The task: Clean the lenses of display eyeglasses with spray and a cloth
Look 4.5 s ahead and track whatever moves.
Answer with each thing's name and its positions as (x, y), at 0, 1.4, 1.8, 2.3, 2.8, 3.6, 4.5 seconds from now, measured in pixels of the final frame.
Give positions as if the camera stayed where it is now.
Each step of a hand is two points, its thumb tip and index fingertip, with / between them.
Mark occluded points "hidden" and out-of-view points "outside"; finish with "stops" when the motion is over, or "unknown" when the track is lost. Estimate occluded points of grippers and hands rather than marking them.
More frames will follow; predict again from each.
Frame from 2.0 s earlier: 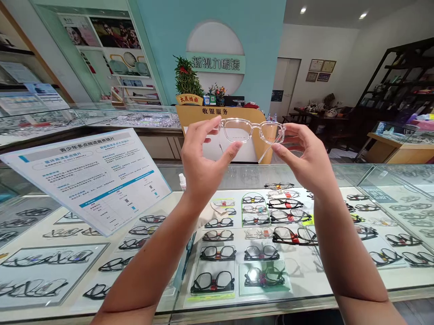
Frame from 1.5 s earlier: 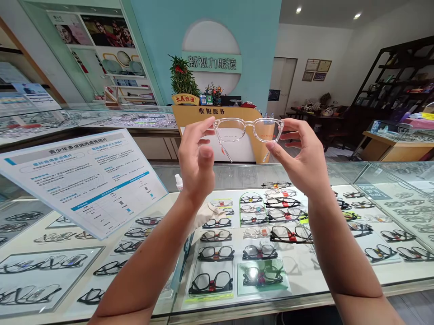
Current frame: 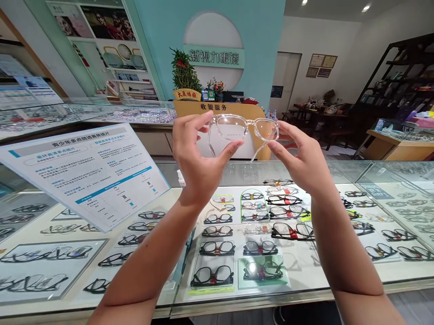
clear-framed eyeglasses: (247, 127) (246, 124) (243, 125) (244, 126) (248, 130) (249, 132) (253, 147)
left hand: (243, 149)/(213, 114) (240, 145)/(214, 110) (240, 143)/(207, 111) (239, 143)/(205, 110) (242, 149)/(210, 113) (247, 149)/(216, 112) (258, 165)/(245, 123)
right hand: (267, 144)/(266, 122) (264, 141)/(277, 106) (261, 141)/(273, 107) (262, 143)/(275, 108) (286, 125)/(279, 120) (285, 124)/(273, 120) (260, 154)/(258, 157)

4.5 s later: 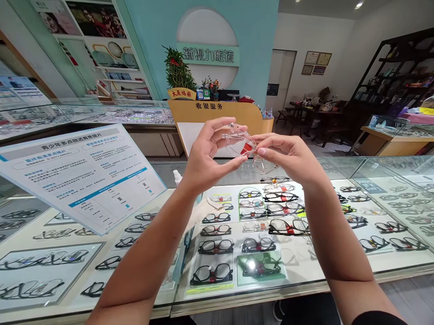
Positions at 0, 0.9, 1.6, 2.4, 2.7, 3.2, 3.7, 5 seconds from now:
clear-framed eyeglasses: (247, 146) (243, 132) (266, 146) (273, 171) (273, 170) (279, 172) stops
wide white display case drawer: hidden (293, 286) (293, 286) (293, 286) (293, 286) (293, 286) hidden outside
left hand: (253, 163)/(239, 122) (256, 144)/(251, 150) (261, 149)/(259, 152) (273, 172)/(271, 170) (276, 171)/(271, 167) (282, 188)/(265, 197) (260, 207)/(246, 219) (255, 205)/(241, 216)
right hand: (255, 153)/(253, 155) (249, 144)/(245, 147) (316, 164)/(307, 169) (424, 275)/outside outside (402, 300)/(387, 304) unknown

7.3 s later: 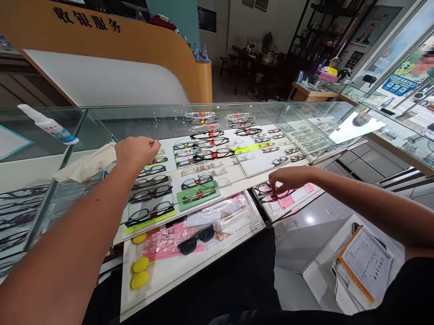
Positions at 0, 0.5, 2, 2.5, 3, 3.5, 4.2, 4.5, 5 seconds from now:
black-framed eyeglasses: (270, 192) (259, 167) (248, 159) (245, 157) stops
bunch of dark-framed eyeglasses: (247, 130) (247, 130) (247, 130) (247, 130) (247, 130) (247, 130) (244, 130) (245, 132) (253, 138)
right hand: (277, 193)/(274, 195) (261, 171)/(262, 172) (256, 155)/(253, 158) (253, 156)/(250, 158) (250, 158)/(248, 159) (259, 166)/(258, 170) (246, 134)/(248, 133) (244, 137)/(247, 134) (254, 142)/(255, 139)

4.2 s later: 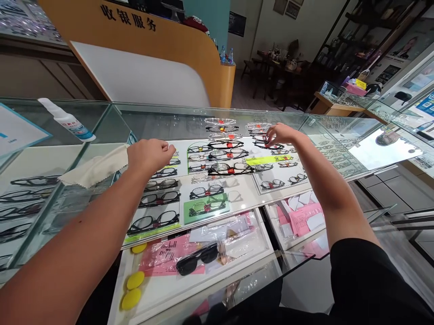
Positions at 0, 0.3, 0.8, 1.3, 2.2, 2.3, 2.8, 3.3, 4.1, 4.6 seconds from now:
bunch of dark-framed eyeglasses: (267, 143) (268, 145) (276, 152) (273, 150) (280, 158) (283, 188) (256, 209) (260, 153) (256, 154) (256, 153)
left hand: (170, 150)/(161, 156) (170, 150)/(162, 156) (171, 151)/(163, 156) (171, 152)/(162, 155) (171, 152)/(164, 157) (172, 152)/(163, 156) (172, 152)/(162, 156) (169, 150)/(157, 154) (168, 148)/(151, 156) (167, 146)/(152, 156)
right hand: (268, 146)/(269, 144) (264, 149)/(268, 146) (275, 156)/(277, 153) (272, 152)/(273, 151) (279, 165)/(280, 163) (285, 196)/(284, 192) (262, 213)/(261, 212) (262, 158)/(260, 159) (257, 161)/(258, 161) (257, 158)/(258, 160)

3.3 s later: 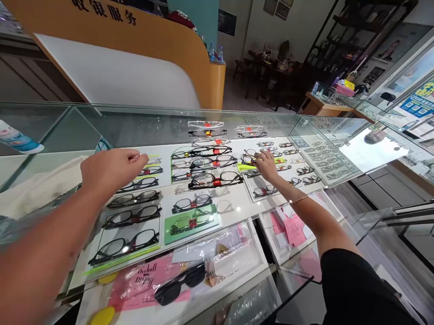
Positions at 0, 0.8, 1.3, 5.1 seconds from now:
bunch of dark-framed eyeglasses: (252, 158) (248, 157) (248, 157) (261, 156)
right hand: (254, 163)/(253, 164) (250, 165)/(250, 166) (250, 162)/(250, 165) (264, 165)/(259, 162)

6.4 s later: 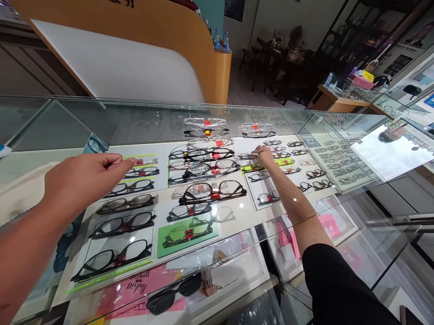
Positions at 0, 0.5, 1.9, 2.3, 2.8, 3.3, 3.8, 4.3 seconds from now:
clear-framed eyeglasses: (256, 127) (256, 127) (256, 127) (257, 128) (260, 130) (267, 126) (280, 264) (261, 184)
left hand: (133, 159)/(112, 179) (133, 158)/(110, 178) (135, 162)/(113, 175) (135, 162)/(108, 175) (134, 163)/(110, 175) (134, 163)/(113, 176) (138, 161)/(132, 158) (153, 159)/(135, 139)
right hand: (253, 157)/(251, 154) (255, 156)/(252, 158) (272, 129)/(268, 128) (260, 132)/(258, 133) (262, 133)/(261, 134) (269, 130)/(269, 133) (292, 291)/(293, 296) (265, 193)/(261, 192)

